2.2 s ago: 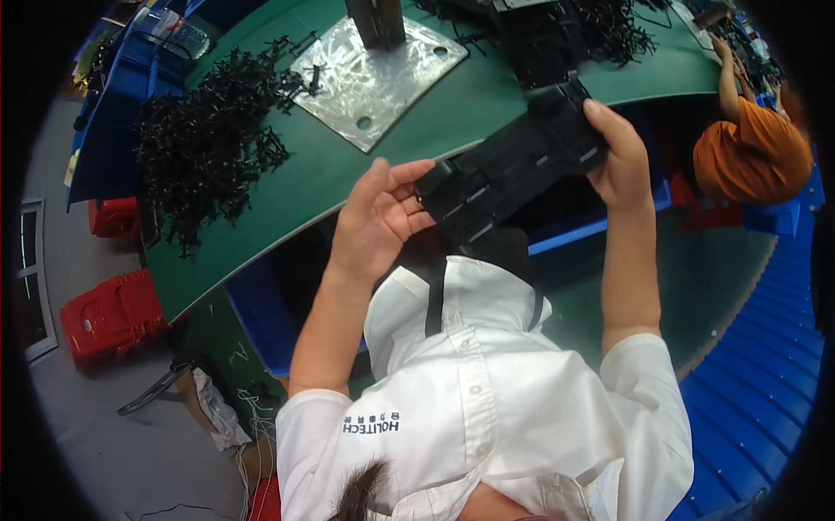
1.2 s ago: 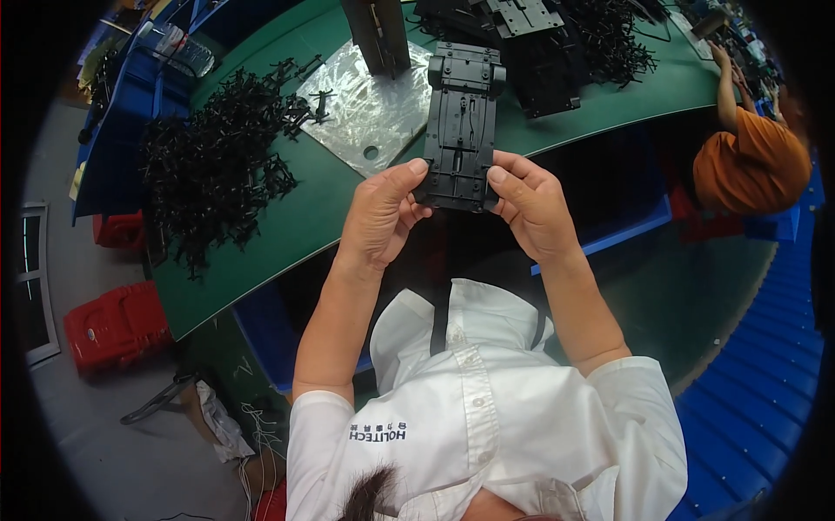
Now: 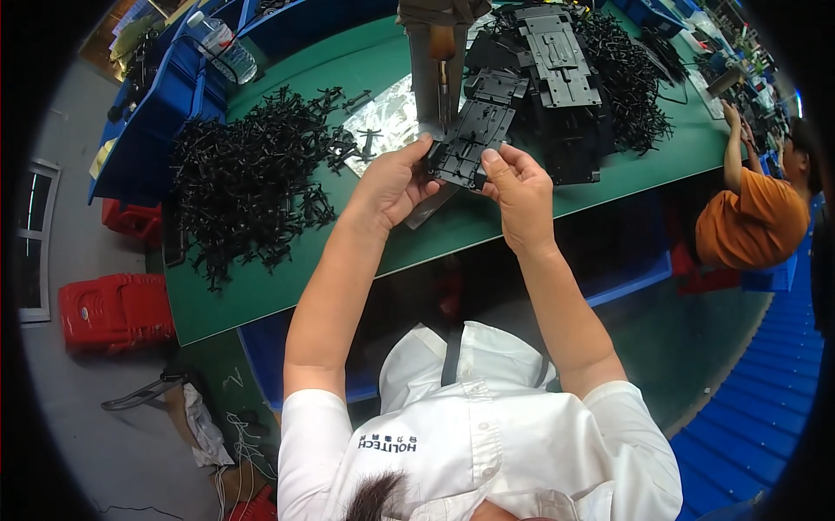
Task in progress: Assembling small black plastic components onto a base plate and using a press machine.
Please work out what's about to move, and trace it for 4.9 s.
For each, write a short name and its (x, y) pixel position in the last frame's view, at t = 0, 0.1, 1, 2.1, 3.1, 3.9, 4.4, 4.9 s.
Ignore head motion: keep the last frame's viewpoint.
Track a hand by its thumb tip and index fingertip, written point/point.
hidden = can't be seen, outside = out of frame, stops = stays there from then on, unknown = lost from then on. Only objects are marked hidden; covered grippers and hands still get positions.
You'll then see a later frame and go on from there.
black plastic toy car base plate: (479, 126) (478, 126) (481, 119) (481, 116) (483, 115) (483, 116) (484, 115) (482, 165)
left hand: (424, 136)/(437, 146) (424, 134)/(437, 146) (424, 124)/(436, 138) (427, 120)/(440, 132) (426, 120)/(438, 131) (424, 121)/(436, 132) (427, 121)/(438, 132) (436, 174)/(452, 190)

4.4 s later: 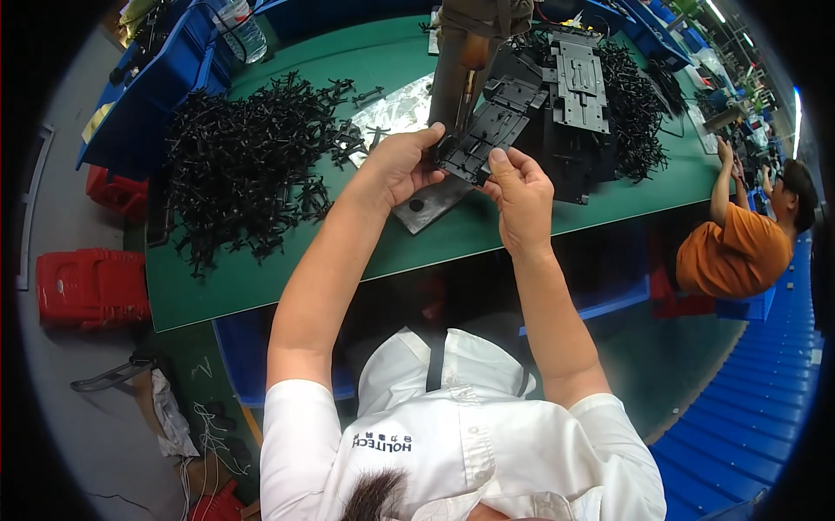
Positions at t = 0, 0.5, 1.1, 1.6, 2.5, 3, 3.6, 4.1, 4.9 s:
black plastic toy car base plate: (496, 128) (488, 177) (432, 236) (422, 184) (420, 171) (419, 149) (418, 134) stops
left hand: (438, 126)/(447, 139) (443, 181)/(456, 198) (417, 291)/(436, 283) (422, 236)/(444, 232) (431, 209)/(452, 208) (431, 178)/(449, 178) (428, 159)/(442, 160) (427, 152)/(445, 158) (428, 149)/(446, 157)
right hand: (499, 151)/(497, 150) (506, 213)/(497, 201) (488, 265)/(468, 255) (498, 197)/(467, 197) (490, 168)/(473, 177) (484, 150)/(468, 154) (482, 137)/(462, 144) (482, 132)/(465, 136) (483, 130)/(467, 135)

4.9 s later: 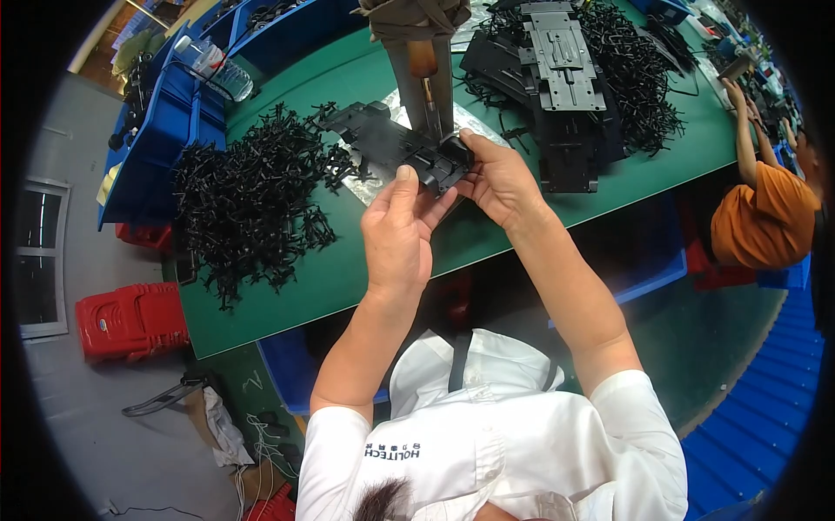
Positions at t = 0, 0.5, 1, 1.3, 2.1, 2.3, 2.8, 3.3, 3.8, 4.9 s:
black plastic toy car base plate: (395, 145) (394, 144) (398, 143) (396, 144) (398, 146) (396, 145) (396, 143) (396, 143) (395, 142) (393, 253)
left hand: (403, 167)/(427, 169) (404, 165)/(428, 167) (403, 162)/(427, 164) (403, 160)/(425, 162) (406, 163)/(427, 165) (405, 166)/(426, 167) (405, 165)/(427, 165) (404, 161)/(426, 163) (401, 159)/(423, 161) (405, 311)/(422, 286)
right hand: (467, 129)/(451, 138) (467, 129)/(451, 139) (466, 127)/(451, 137) (466, 126)/(450, 136) (465, 130)/(451, 139) (467, 133)/(451, 143) (467, 131)/(452, 139) (465, 126)/(451, 136) (465, 128)/(449, 137) (479, 252)/(484, 279)

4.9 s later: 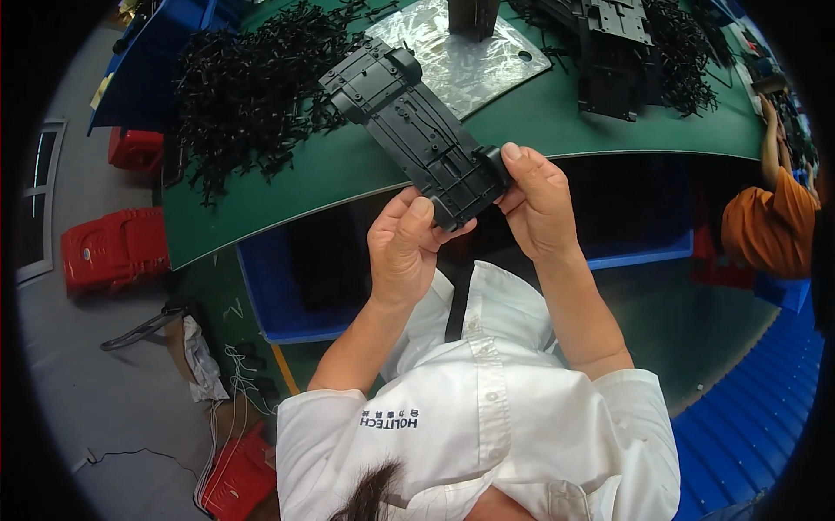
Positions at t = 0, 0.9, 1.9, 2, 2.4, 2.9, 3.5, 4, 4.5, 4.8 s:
black plastic toy car base plate: (415, 132) (414, 142) (441, 171) (442, 171) (461, 176) (311, 279) hidden hidden hidden hidden
black plastic toy car base plate: (616, 13) (616, 13) (616, 13) (616, 13) (616, 13) (616, 13) (616, 13) outside outside (628, 132)
left hand: (420, 197)/(441, 178) (407, 200)/(424, 180) (390, 154)/(416, 143) (395, 153)/(421, 143) (427, 160)/(438, 149) (298, 282)/(299, 265) (319, 275)/(308, 271) (324, 272)/(326, 271) (337, 249)/(336, 240) (442, 259)/(441, 201)
right hand: (514, 144)/(515, 176) (503, 149)/(508, 177) (524, 213)/(523, 224) (524, 215)/(523, 226) (557, 206)/(547, 210) (511, 205)/(506, 210) (620, 120)/(624, 128) (634, 25)/(642, 42) (695, 25)/(682, 24) (669, 195)/(674, 192)

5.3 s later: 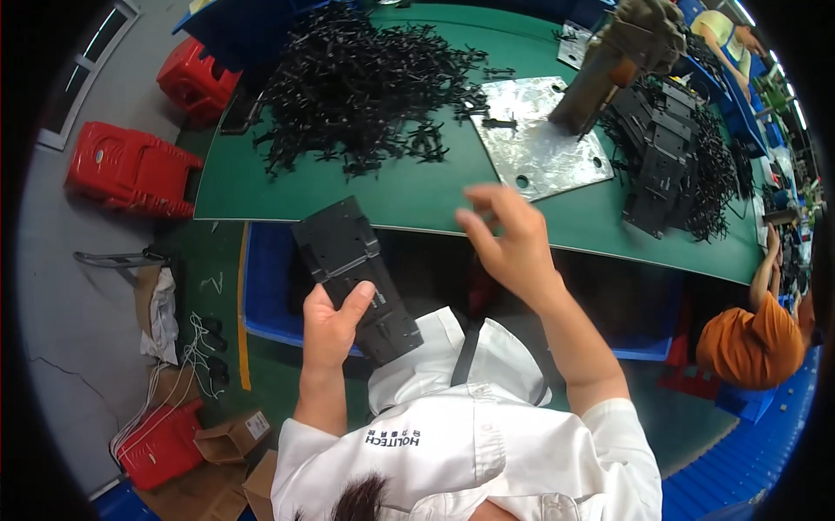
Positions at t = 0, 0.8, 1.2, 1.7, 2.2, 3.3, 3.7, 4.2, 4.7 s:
black plastic toy car base plate: (357, 280) (349, 271) (374, 269) (441, 252) (467, 253) (434, 225) (439, 227) (441, 240) (443, 254)
small black plastic axle piece: hidden hidden (447, 207) (497, 292) (480, 313) (514, 271) stops
left hand: (371, 285)/(371, 276) (360, 263)/(363, 260) (387, 270)/(388, 261) (435, 242)/(454, 231) (459, 234)/(481, 229) (439, 247)/(438, 227) (445, 250)/(441, 234) (463, 268)/(461, 252) (473, 280)/(478, 265)
right hand: (466, 217)/(472, 199) (440, 96)/(447, 97) (471, 207)/(469, 188) (509, 317)/(511, 310) (504, 324)/(499, 320) (493, 297)/(504, 287) stops

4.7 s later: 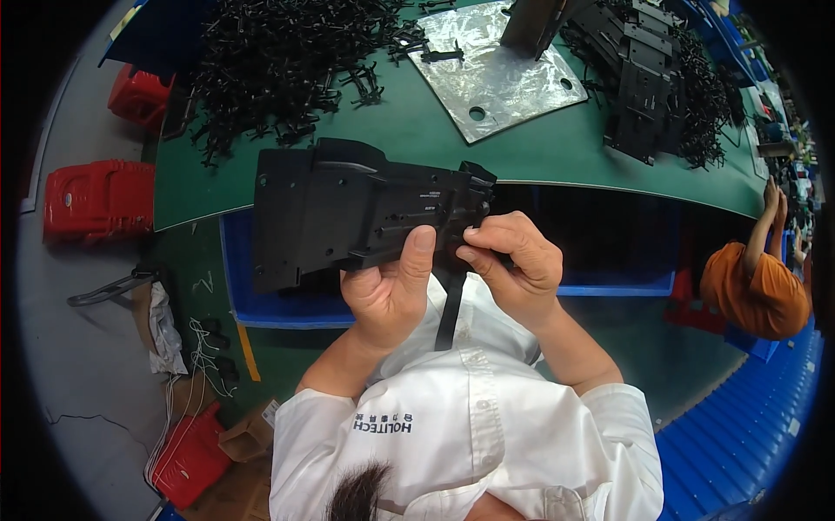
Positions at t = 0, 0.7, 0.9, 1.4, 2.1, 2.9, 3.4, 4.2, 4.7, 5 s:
black plastic toy car base plate: (378, 214) (358, 213) (368, 219) (380, 222) (399, 183) (390, 177) (386, 179) (391, 177) (393, 174) (399, 172)
small black plastic axle piece: (478, 215) (463, 213) (473, 216) (471, 217) (489, 204) (484, 202) (480, 206) (477, 208) (478, 198) (482, 192)
left hand: (424, 237)/(425, 218) (361, 235)/(358, 201) (362, 244)/(359, 205) (390, 245)/(369, 202) (416, 200)/(410, 171) (414, 201)/(409, 172) (417, 203)/(416, 177) (417, 201)/(416, 179) (399, 173)/(413, 164) (399, 164)/(414, 160)
right hand: (462, 256)/(474, 236) (452, 247)/(473, 221) (459, 247)/(497, 209) (466, 242)/(492, 212) (488, 216)/(491, 211) (475, 235)/(481, 210) (473, 235)/(480, 220) (467, 239)/(473, 230) (490, 220)/(482, 198) (504, 208)/(491, 181)

